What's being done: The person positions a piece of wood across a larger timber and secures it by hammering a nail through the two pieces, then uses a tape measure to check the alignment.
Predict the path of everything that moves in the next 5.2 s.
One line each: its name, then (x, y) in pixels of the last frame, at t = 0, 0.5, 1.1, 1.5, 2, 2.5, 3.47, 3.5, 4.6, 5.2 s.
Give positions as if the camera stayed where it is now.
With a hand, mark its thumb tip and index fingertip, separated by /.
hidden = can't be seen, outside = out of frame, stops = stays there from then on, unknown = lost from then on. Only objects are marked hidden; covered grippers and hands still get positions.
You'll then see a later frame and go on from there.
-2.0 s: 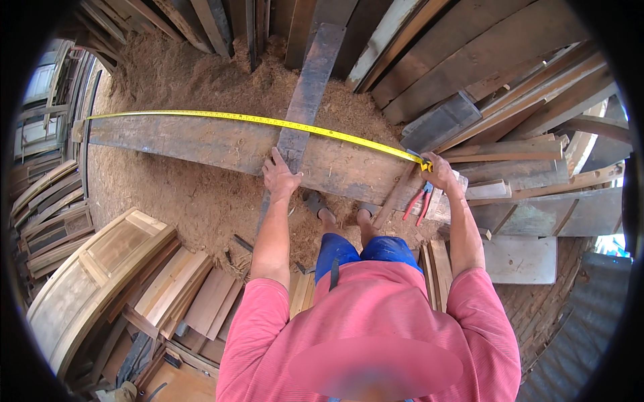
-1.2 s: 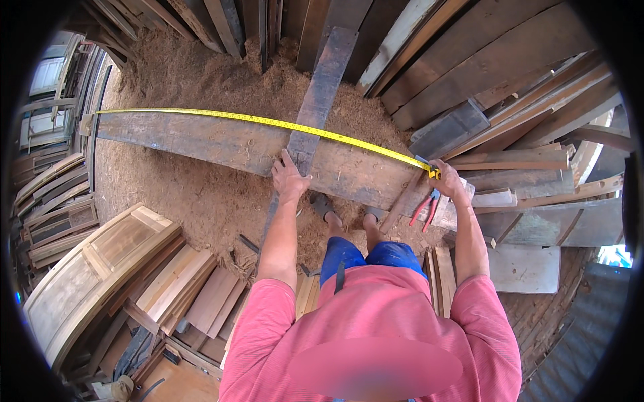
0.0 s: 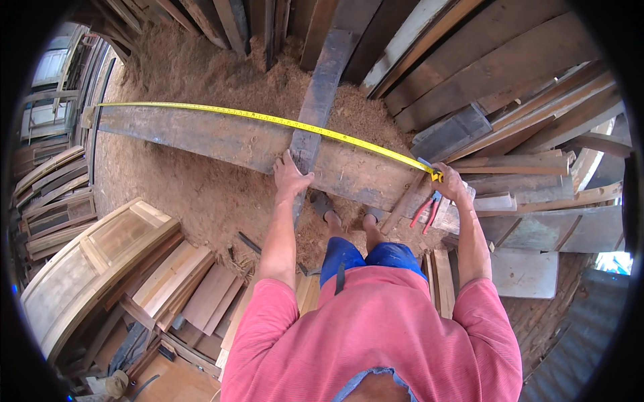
dark narrow wooden plank: (304, 153) (315, 158) (315, 159) (315, 159) (311, 153) (312, 153) (314, 153) (314, 152) (308, 163) (308, 167)
yellow tape measure: (438, 176) (438, 178) (438, 179) (438, 179) (436, 179) (427, 173) (391, 189) (392, 191) (457, 200) (449, 214)
wooden-handled hammer: (410, 194) (410, 194) (410, 194) (410, 194) (410, 194) (410, 194) (410, 194) (410, 194) (410, 194) (400, 205)
left hand: (311, 175)/(285, 150) (320, 181)/(295, 155) (320, 179)/(295, 156) (321, 180)/(295, 157) (319, 174)/(291, 152) (319, 175)/(292, 151) (318, 176)/(292, 149) (318, 176)/(292, 149) (315, 190)/(284, 169) (314, 192)/(285, 173)
right hand: (435, 184)/(434, 166) (435, 185)/(431, 166) (435, 187)/(432, 169) (436, 189)/(432, 169) (435, 187)/(431, 170) (422, 182)/(421, 162) (387, 194)/(386, 186) (388, 195)/(387, 187) (449, 200)/(463, 191) (397, 203)/(417, 186)

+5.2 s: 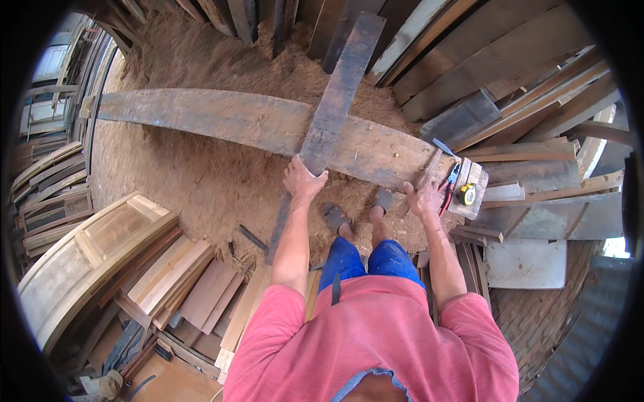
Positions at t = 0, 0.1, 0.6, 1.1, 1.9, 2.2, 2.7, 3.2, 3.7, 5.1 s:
wooden-handled hammer: (425, 176) (424, 172) (397, 165) (339, 175) (334, 188) (315, 164) (332, 145) (319, 170) (316, 160) (333, 200)
left hand: (324, 174)/(294, 154) (324, 175)/(294, 154) (325, 177)/(297, 153) (327, 178)/(297, 152) (323, 179)/(295, 147) (323, 183)/(298, 147) (325, 184)/(300, 147) (325, 183)/(301, 145) (326, 181)/(302, 143) (303, 164)/(296, 169)
right hand: (411, 186)/(430, 169) (407, 188)/(427, 169) (398, 187)/(401, 180) (367, 191)/(375, 192) (365, 193)/(374, 191) (358, 178)/(372, 155) (365, 156)/(369, 130) (361, 160)/(366, 134) (364, 153)/(368, 135) (362, 188)/(370, 184)

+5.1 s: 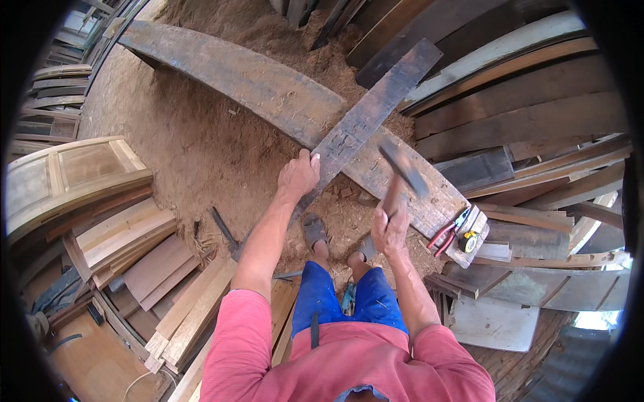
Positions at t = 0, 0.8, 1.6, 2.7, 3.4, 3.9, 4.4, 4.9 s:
dark narrow wooden plank: (333, 156) (331, 156) (333, 154) (338, 154) (335, 151) (335, 151) (346, 141) (363, 128)
wooden-handled hammer: (393, 191) (396, 203) (425, 176) (377, 170) (421, 113) (415, 130) (400, 180) (404, 204)
left hand: (316, 158)/(304, 161) (314, 156)/(303, 159) (312, 154)/(303, 157) (320, 152)/(310, 155) (315, 153)/(306, 156) (315, 153)/(307, 158) (316, 147)/(298, 129) (353, 137)/(343, 102)
right hand: (376, 203)/(383, 202) (370, 211)/(382, 200) (384, 201)/(395, 196) (388, 202)/(397, 199) (400, 163)/(407, 161) (391, 164)/(403, 162) (389, 211)/(389, 218) (403, 234)/(407, 229)

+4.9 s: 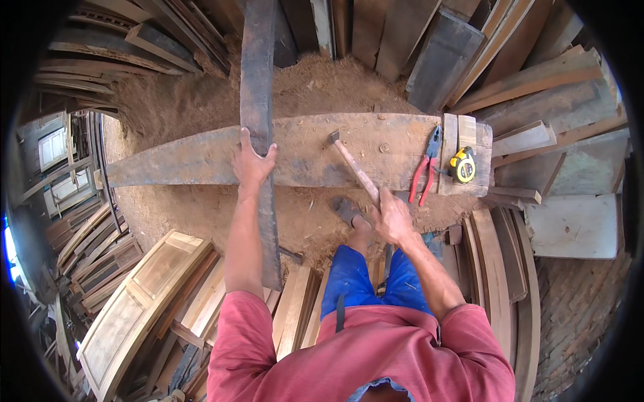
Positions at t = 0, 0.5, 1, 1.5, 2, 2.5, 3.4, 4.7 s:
dark narrow wooden plank: (258, 146) (252, 168) (252, 168) (272, 182) (271, 176) (265, 186) (264, 181) (261, 177)
wooden-handled hammer: (357, 171) (271, 96) (338, 118) (328, 120) (274, 116) (258, 166) (261, 147) (283, 138)
left hand: (273, 146)/(243, 128) (229, 140)/(223, 133) (236, 163)/(220, 152) (276, 201)/(277, 204) (275, 193)/(272, 194) (268, 193)/(268, 192) stops
right hand: (372, 204)/(378, 192) (288, 152)/(294, 105) (346, 147)/(363, 129) (338, 152)/(352, 133) (264, 148)/(276, 128) (270, 203)/(288, 186) (273, 198)/(282, 167) (299, 159)/(311, 147)

